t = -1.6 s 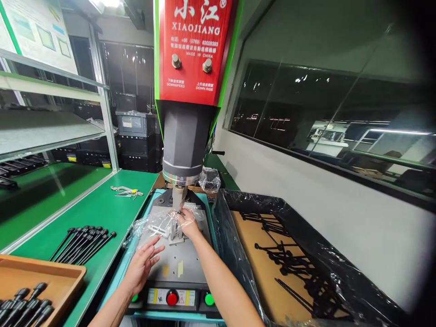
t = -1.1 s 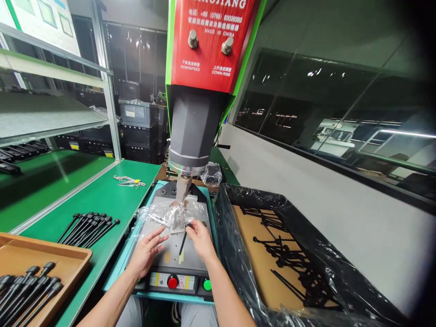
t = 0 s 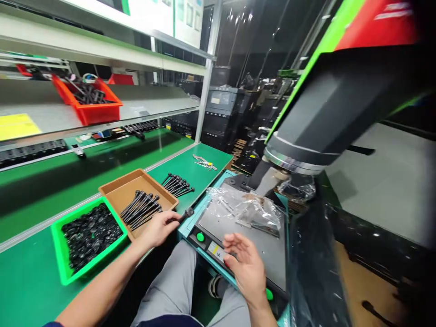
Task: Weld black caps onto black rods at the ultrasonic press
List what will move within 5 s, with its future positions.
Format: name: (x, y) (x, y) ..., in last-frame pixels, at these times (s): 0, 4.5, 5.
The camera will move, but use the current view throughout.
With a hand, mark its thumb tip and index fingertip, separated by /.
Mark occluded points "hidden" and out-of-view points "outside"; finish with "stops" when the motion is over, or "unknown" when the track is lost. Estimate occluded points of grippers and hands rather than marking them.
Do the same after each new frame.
right hand: (224, 253)/(233, 235) outside outside

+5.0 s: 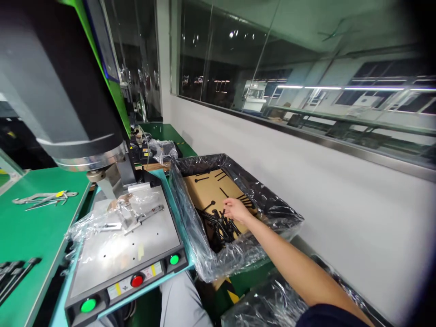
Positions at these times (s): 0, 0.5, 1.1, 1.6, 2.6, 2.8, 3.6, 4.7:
black rod with round head: (225, 212) (166, 275) outside outside (139, 300) (138, 295) (136, 265) (117, 220)
small black cap: hidden hidden (102, 323) outside (129, 273) (130, 268) (135, 243) hidden
right hand: (221, 205)/(221, 204) (158, 287)/(161, 297) outside outside (131, 276)/(129, 291) (132, 266)/(128, 273) (136, 244)/(137, 238) (114, 209)/(119, 203)

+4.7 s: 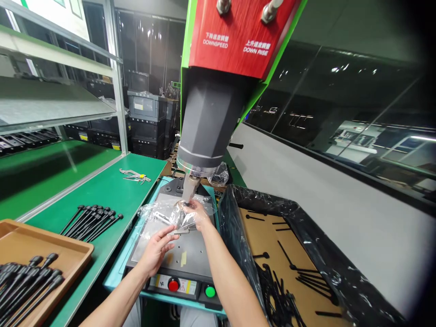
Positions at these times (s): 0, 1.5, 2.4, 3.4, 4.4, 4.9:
left hand: (172, 234)/(175, 227) (173, 238)/(174, 230) (168, 254)/(170, 250) (142, 286)/(141, 289) (139, 311)/(135, 324) (138, 312)/(135, 320)
right hand: (183, 206)/(185, 202) (212, 217)/(211, 217) (215, 227)/(216, 229) (203, 296)/(199, 306) (185, 237)/(185, 227) (188, 218)/(193, 207)

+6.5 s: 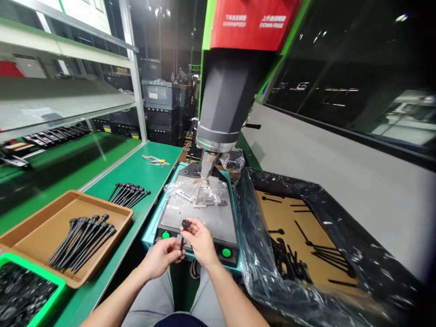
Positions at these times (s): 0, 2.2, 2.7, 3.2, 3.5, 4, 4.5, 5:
small black cap: hidden hidden (135, 228) (173, 238) (182, 247) (188, 245) (189, 251) (193, 243)

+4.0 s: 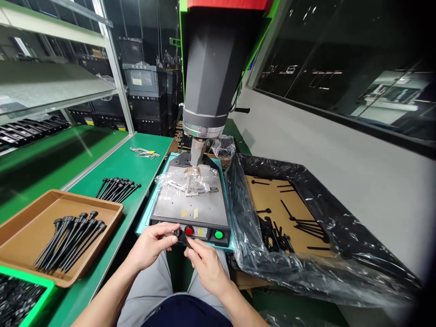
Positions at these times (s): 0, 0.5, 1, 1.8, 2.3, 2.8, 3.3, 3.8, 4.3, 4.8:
black rod with round head: (190, 245) (187, 249) (188, 245) (211, 236) (196, 215) (195, 187) (191, 181) stops
small black cap: (178, 233) (180, 238) (184, 231) (209, 211) (197, 197) hidden hidden hidden hidden hidden
left hand: (177, 239)/(182, 227) (179, 241)/(183, 234) (183, 237)/(188, 223) (193, 211)/(194, 205) (182, 194)/(183, 189) (180, 191)/(182, 186) (181, 189)/(182, 184) (181, 190)/(182, 185) (181, 195)/(182, 190) (178, 208)/(179, 207)
right hand: (189, 249)/(180, 247) (187, 254)/(185, 263) (188, 246)/(186, 253) (207, 210)/(207, 211) (195, 197)/(195, 196) (197, 179)/(197, 172) (192, 171)/(194, 167) (195, 169)/(195, 167) (227, 177)/(215, 179) (222, 183)/(220, 187)

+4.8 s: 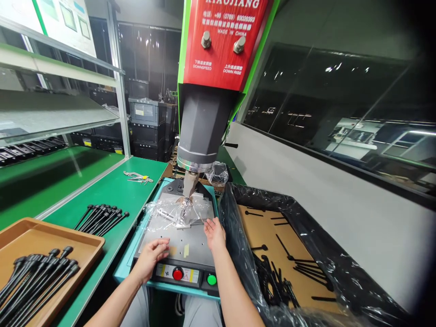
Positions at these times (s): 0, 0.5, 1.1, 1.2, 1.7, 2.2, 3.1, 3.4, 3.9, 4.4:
black rod with round head: (183, 213) (183, 213) (183, 213) (183, 213) (183, 213) (183, 213) (185, 212) (186, 212) (183, 273) (169, 277)
small black cap: hidden hidden hidden hidden hidden hidden hidden (190, 202) (191, 256) (174, 270)
left hand: (166, 245)/(168, 244) (149, 261)/(150, 265) (147, 291)/(141, 305) (147, 295)/(141, 310) (147, 297)/(141, 310) (147, 296)/(141, 310) (146, 290)/(142, 305) (146, 290)/(142, 304) (171, 296)/(176, 282) (170, 287)/(176, 289)
right hand: (215, 217)/(213, 220) (207, 275)/(204, 279) (201, 283)/(196, 294) (199, 282)/(195, 292) (200, 277)/(195, 287) (198, 276)/(194, 287) (187, 201)/(187, 196) (190, 204)/(192, 201) (191, 263)/(191, 253) (168, 282)/(176, 269)

